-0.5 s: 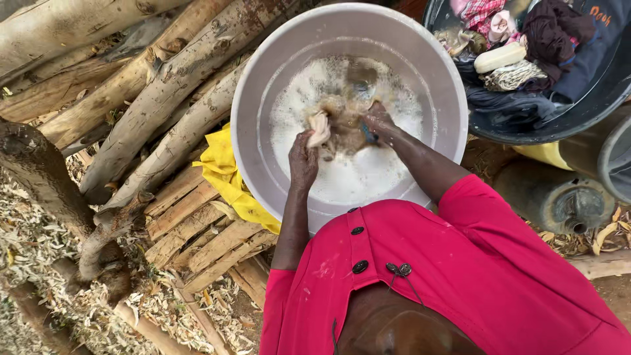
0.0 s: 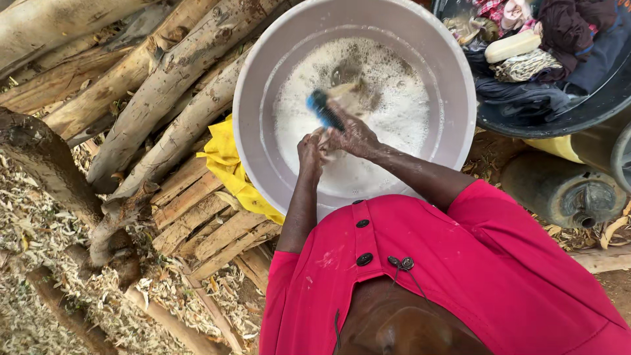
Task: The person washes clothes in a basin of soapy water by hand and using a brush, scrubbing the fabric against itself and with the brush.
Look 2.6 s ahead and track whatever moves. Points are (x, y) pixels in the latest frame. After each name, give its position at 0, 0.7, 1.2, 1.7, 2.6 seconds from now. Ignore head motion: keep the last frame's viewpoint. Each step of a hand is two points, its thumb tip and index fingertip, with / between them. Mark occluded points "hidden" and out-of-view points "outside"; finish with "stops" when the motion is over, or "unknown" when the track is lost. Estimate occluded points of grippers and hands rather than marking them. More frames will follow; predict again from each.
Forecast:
wet beige cloth: (326, 144) (317, 147) (315, 140) (335, 102) (341, 100)
blue scrub brush: (324, 110) (324, 132) (344, 126) (387, 138) hidden
left hand: (318, 138)/(319, 141) (304, 134)/(299, 130) (301, 126)/(299, 120) (312, 111)/(309, 102) (342, 97)/(339, 93)
right hand: (336, 130)/(342, 104) (328, 141)/(335, 132) (346, 139)/(346, 114) (355, 63)/(352, 61) (337, 122)/(342, 121)

